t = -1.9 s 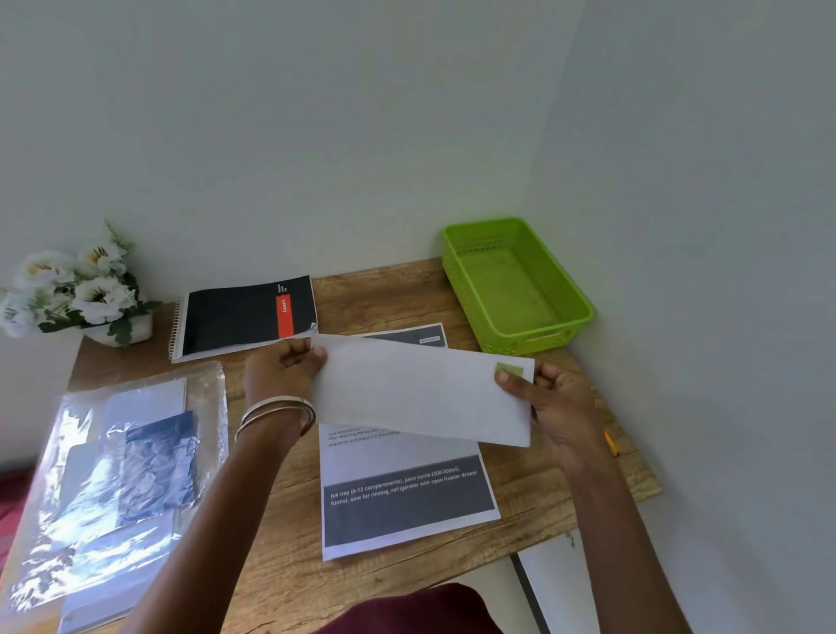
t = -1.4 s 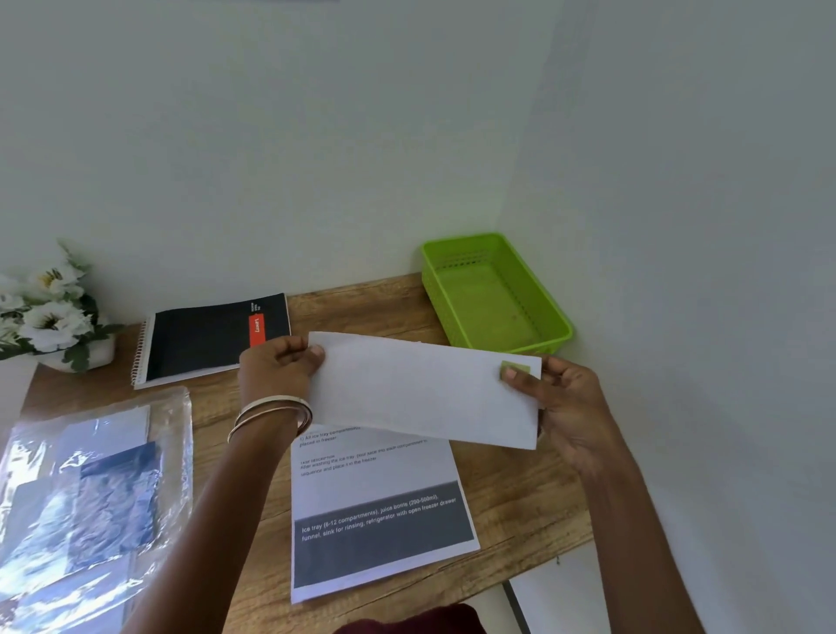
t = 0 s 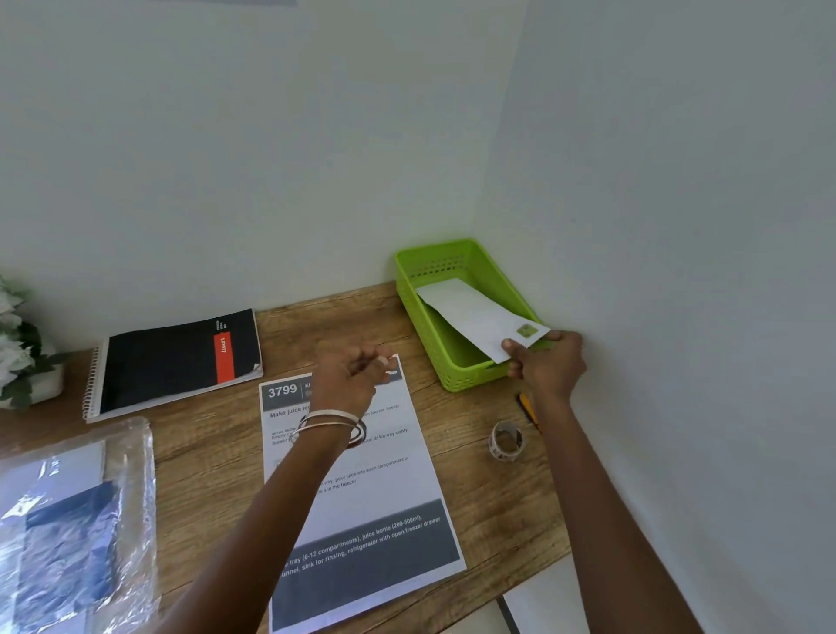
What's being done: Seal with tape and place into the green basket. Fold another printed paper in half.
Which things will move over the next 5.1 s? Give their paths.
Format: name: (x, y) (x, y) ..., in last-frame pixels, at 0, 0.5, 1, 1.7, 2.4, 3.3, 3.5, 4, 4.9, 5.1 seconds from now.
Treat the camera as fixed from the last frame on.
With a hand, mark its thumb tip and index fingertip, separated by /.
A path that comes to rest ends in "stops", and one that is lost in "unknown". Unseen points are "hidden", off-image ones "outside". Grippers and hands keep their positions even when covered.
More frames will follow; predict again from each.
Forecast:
printed sheet numbered 3799: (359, 477) (359, 477) (359, 477) (354, 471) (362, 498) (361, 489) (361, 492) (354, 491) (338, 469) (343, 468)
left hand: (381, 359)/(392, 353) (332, 403)/(333, 390) (303, 480)/(277, 425) (297, 486)/(268, 431) (298, 490)/(261, 421) (298, 485)/(290, 449) (293, 494)/(290, 472) (284, 494)/(286, 457) (307, 538)/(271, 453) (304, 536)/(285, 456)
right hand: (505, 344)/(544, 337) (435, 382)/(448, 391) (381, 450)/(406, 399) (384, 382)/(390, 373) (433, 435)/(400, 419) (383, 436)/(389, 398) (383, 438)/(390, 399) (363, 611)/(342, 529) (318, 520)/(336, 452) (332, 514)/(353, 442)

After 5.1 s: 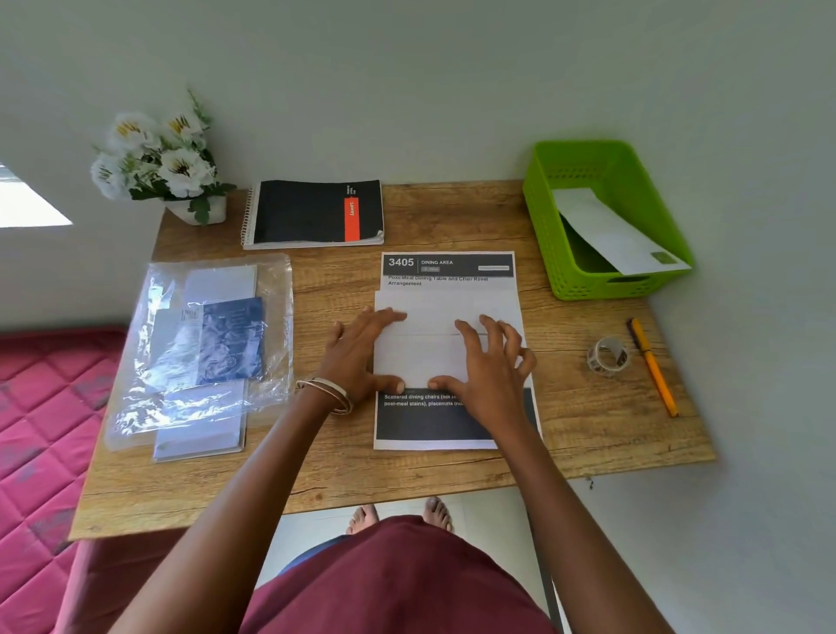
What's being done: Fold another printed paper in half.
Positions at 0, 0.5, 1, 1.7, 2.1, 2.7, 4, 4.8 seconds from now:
printed sheet numbered 3799: (444, 340) (450, 339) (449, 338) (451, 315) (447, 303) (440, 306) (451, 285) (418, 336)
left hand: (406, 382)/(399, 314) (403, 380)/(407, 331) (406, 383)/(410, 332) (399, 342)/(406, 333) (392, 315)/(375, 271) (397, 335)/(416, 300) (396, 285)/(398, 284) (392, 350)/(395, 326)
right hand: (431, 371)/(460, 317) (506, 377)/(513, 329) (527, 416)/(503, 379) (516, 330)/(511, 310) (506, 311)/(523, 274) (446, 329)/(453, 290) (507, 279)/(511, 273) (430, 348)/(428, 322)

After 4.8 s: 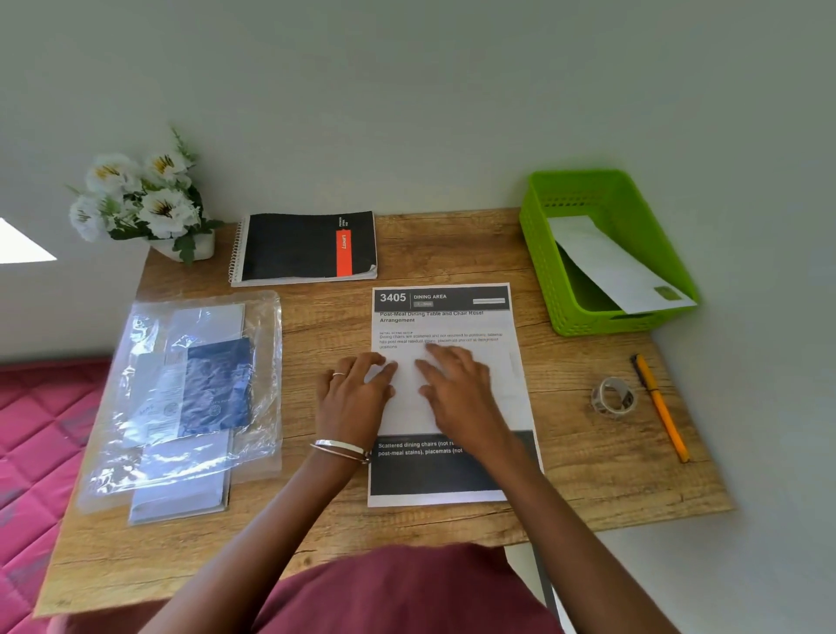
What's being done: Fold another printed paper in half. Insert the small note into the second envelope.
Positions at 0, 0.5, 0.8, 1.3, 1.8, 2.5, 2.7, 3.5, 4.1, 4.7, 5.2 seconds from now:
printed sheet numbered 3799: (413, 379) (444, 380) (441, 377) (451, 377) stops
white envelope with yellow flap strip: (195, 404) (195, 404) (195, 404) (195, 404) (195, 404) (195, 404) (194, 399) (192, 400) (317, 341) (443, 368) (373, 393)
left hand: (386, 393)/(389, 367) (385, 392)/(388, 364) (374, 405)/(378, 370) (187, 479)/(203, 463) (136, 523)/(133, 480) (125, 502)/(142, 484) (132, 512)/(139, 485) (159, 514)/(144, 467) (107, 381)/(125, 352) (427, 370)/(435, 348) (355, 353)/(380, 358)
right hand: (426, 390)/(424, 362) (487, 386)/(495, 355) (488, 385)/(493, 347) (299, 460)/(301, 442) (218, 499)/(209, 486) (193, 510)/(219, 488) (197, 495)/(214, 490) (163, 408)/(156, 405) (444, 344)/(438, 312) (504, 329)/(514, 323) (483, 368)/(485, 317)

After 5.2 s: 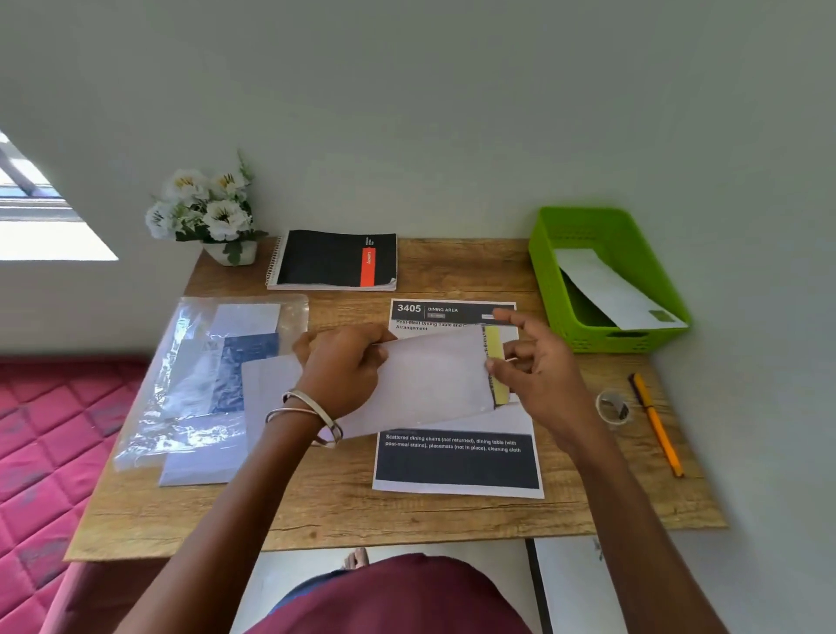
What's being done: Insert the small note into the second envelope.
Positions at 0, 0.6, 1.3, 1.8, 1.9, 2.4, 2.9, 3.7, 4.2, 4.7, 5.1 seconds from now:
printed sheet numbered 3799: (513, 418) (513, 418) (513, 418) (513, 418) (513, 418) (513, 418) (445, 380) (511, 321) (480, 348) (475, 355) (469, 353)
white envelope with yellow flap strip: (385, 384) (371, 388) (372, 392) (400, 390) (401, 390) (320, 365) (318, 377) (320, 377) (316, 378) (313, 381) (331, 388)
left hand: (373, 339)/(395, 345) (359, 337)/(374, 349) (378, 347)/(390, 339) (419, 416)/(422, 327) (419, 416)/(422, 329) (377, 374)/(373, 301) (377, 385)/(372, 312) (372, 393)/(364, 315) (376, 391)/(364, 311) (374, 395)/(363, 315) (390, 410)/(386, 327)
right hand: (485, 358)/(489, 314) (452, 361)/(453, 331) (442, 389)/(439, 342) (445, 384)/(442, 352) (441, 380)/(443, 348) (477, 394)/(512, 354) (476, 399)/(504, 346) (566, 338)/(574, 328) (544, 366)/(551, 351) (538, 363)/(541, 351) (525, 349)/(523, 329)

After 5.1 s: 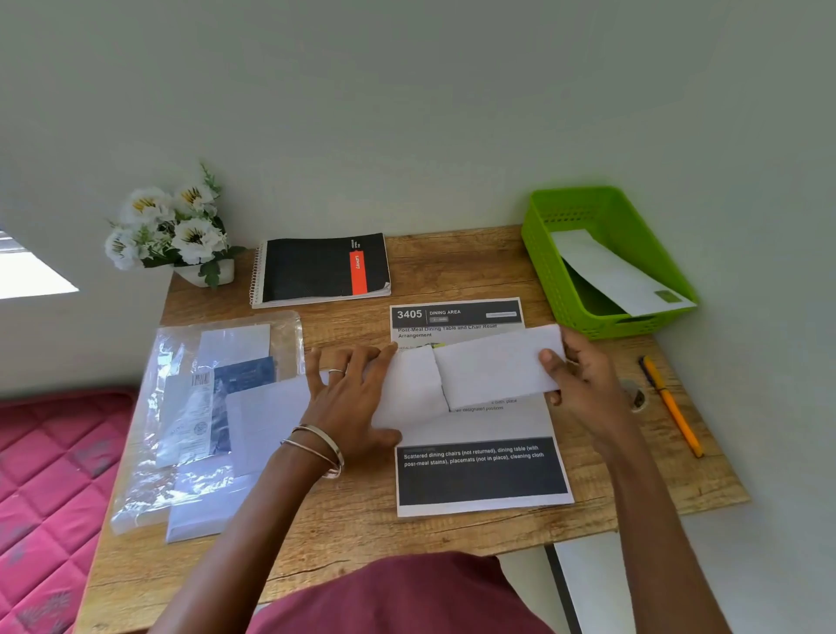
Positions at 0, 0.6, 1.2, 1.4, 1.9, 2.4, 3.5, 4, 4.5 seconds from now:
white envelope with yellow flap strip: (337, 408) (361, 417) (370, 417) (363, 419) (363, 423) (368, 411) (425, 348) (440, 383) (441, 388)
left hand: (406, 429)/(391, 341) (420, 428)/(402, 337) (433, 436)/(411, 337) (429, 439)/(407, 336) (430, 445)/(418, 350) (431, 407)/(434, 363) (321, 335)/(323, 336) (353, 404)/(357, 377) (350, 412)/(364, 372)
right hand: (541, 351)/(536, 328) (455, 369)/(449, 372) (453, 381)/(453, 373) (496, 358)/(490, 351) (456, 394)/(464, 369) (465, 374)/(459, 359) (519, 364)/(528, 351) (514, 374)/(524, 350) (503, 402)/(510, 382)

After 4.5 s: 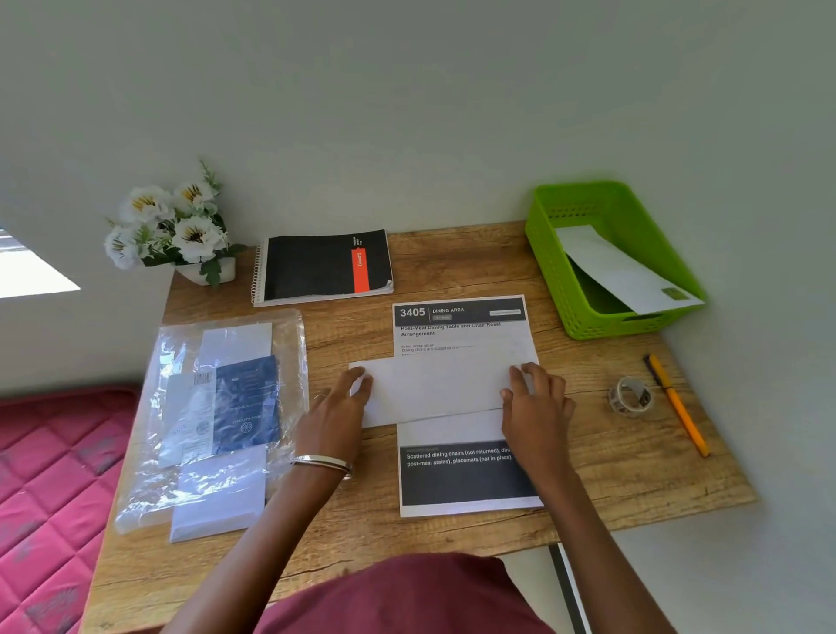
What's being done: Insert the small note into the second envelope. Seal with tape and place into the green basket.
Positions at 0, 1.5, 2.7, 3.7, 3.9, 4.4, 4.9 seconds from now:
small roll of tape: (631, 396) (566, 402) (623, 402) stops
small stamp-patterned piece of tape: hidden hidden (521, 378) (496, 394) (491, 394) (504, 377) (518, 354)
left hand: (352, 411)/(367, 371) (550, 395)/(556, 385) (506, 386)/(512, 385) (450, 383)/(457, 381) (445, 383)/(451, 381) (461, 391)/(465, 384) (492, 360)/(495, 352)
right hand: (507, 401)/(514, 381) (564, 415)/(560, 402) (614, 413)/(614, 405) (509, 391)/(515, 379) (491, 392)/(503, 374) (505, 376)/(514, 376) (520, 350)/(519, 337)

